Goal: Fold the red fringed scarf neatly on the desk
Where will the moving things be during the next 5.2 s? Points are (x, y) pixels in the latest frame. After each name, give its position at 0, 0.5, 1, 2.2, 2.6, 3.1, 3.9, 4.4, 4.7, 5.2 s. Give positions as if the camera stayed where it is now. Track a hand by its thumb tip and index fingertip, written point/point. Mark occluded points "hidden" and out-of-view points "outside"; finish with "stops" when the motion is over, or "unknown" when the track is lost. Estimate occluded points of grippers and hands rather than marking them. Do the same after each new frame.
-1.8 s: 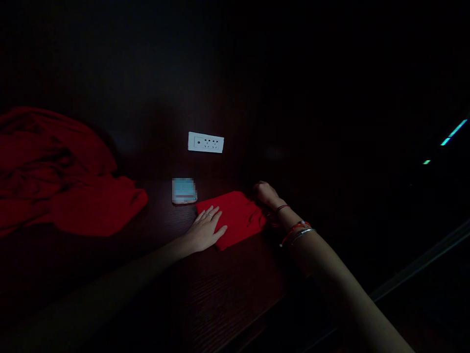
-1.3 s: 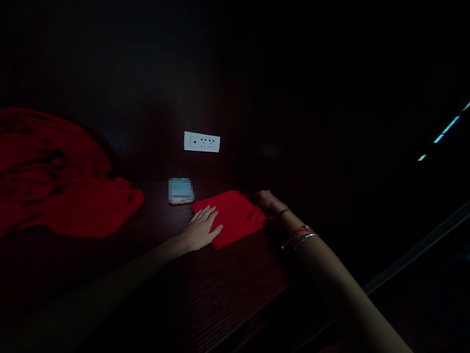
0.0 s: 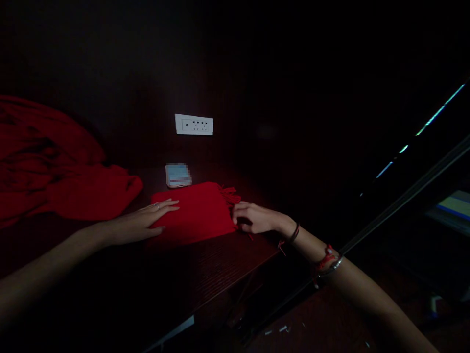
left hand: (165, 226)/(180, 208) (173, 219)/(181, 204) (180, 237)/(190, 217) (178, 242)/(189, 222) stops
right hand: (243, 224)/(237, 225) (244, 223)/(237, 227) (266, 229)/(261, 237) (249, 222)/(245, 227) (232, 207)/(226, 208) (251, 202)/(249, 206) (236, 203)/(230, 205) (252, 202)/(251, 208) (226, 204)/(221, 205) (230, 199)/(223, 198)

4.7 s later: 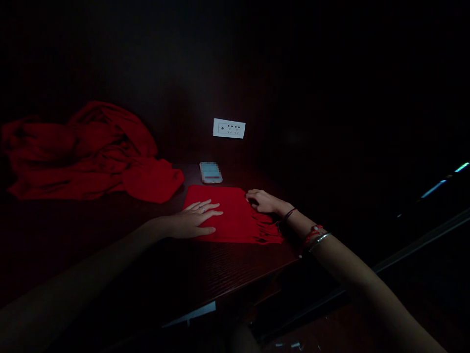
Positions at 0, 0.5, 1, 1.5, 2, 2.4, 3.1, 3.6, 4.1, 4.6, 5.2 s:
red fringed scarf: (225, 214) (225, 214) (225, 214) (225, 214) (225, 214) (225, 214) (217, 214) (215, 212) (198, 221) stops
right hand: (254, 203)/(249, 204) (259, 200)/(252, 198) (265, 230)/(260, 233) (269, 237)/(263, 238) (281, 239)/(275, 239) (289, 242)/(287, 246) (222, 206)/(225, 192) (221, 194)/(228, 188) (209, 186)/(209, 180) (208, 194)/(206, 190) (215, 192)/(216, 192)

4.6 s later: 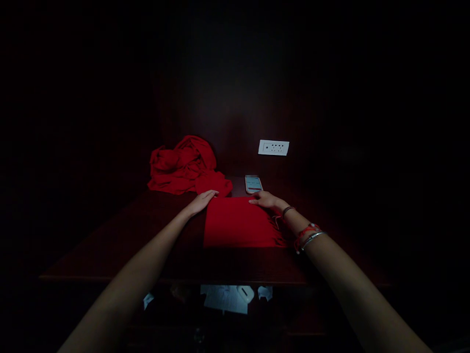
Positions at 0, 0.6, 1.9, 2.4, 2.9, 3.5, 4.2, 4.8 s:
left hand: (215, 192)/(220, 194) (220, 197)/(222, 196) (223, 196)/(224, 192) (228, 209)/(229, 200) (230, 198)/(230, 194) (210, 245)/(222, 229) (214, 217)/(214, 206) (212, 218)/(214, 207)
right hand: (249, 203)/(248, 199) (255, 201)/(256, 202) (252, 203)/(252, 203) (255, 196)/(253, 196) (255, 197)/(253, 191) (273, 244)/(260, 239) unknown

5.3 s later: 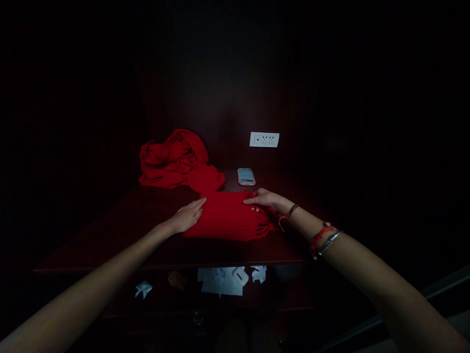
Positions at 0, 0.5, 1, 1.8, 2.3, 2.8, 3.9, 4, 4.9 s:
red fringed scarf: (226, 216) (221, 212) (219, 209) (222, 211) (218, 211) (204, 210) stops
left hand: (202, 210)/(204, 200) (186, 210)/(192, 201) (164, 208)/(171, 200) (195, 201)/(194, 193) (183, 203)/(187, 196) (195, 196)/(195, 191) (251, 214)/(251, 204) unknown
right hand: (243, 202)/(247, 203) (273, 192)/(277, 193) (299, 179)/(293, 181) (281, 205)/(278, 203) (285, 203)/(280, 202) (297, 204)/(292, 204) (310, 212)/(304, 213) (311, 207)/(307, 208) (276, 202)/(272, 202)

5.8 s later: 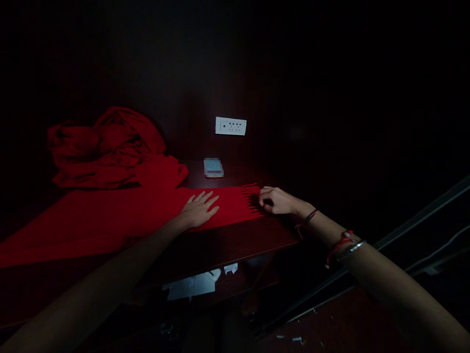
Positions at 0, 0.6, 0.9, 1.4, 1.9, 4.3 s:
right hand: (267, 205)/(263, 208) (265, 222)/(260, 224) (271, 213)/(264, 214) (280, 213)/(277, 216) (269, 207)/(259, 209) (241, 191)/(237, 188)

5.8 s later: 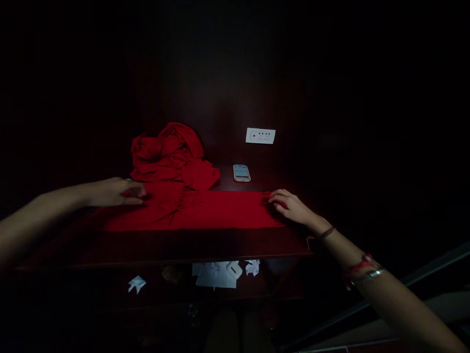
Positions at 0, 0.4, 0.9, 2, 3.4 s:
left hand: (145, 202)/(144, 198) (236, 200)/(235, 192) (251, 208)/(251, 200) (250, 207)/(250, 199) unknown
right hand: (274, 207)/(266, 205) (278, 207)/(271, 204) (299, 218)/(296, 221) (296, 203)/(296, 206) (270, 192)/(266, 191)

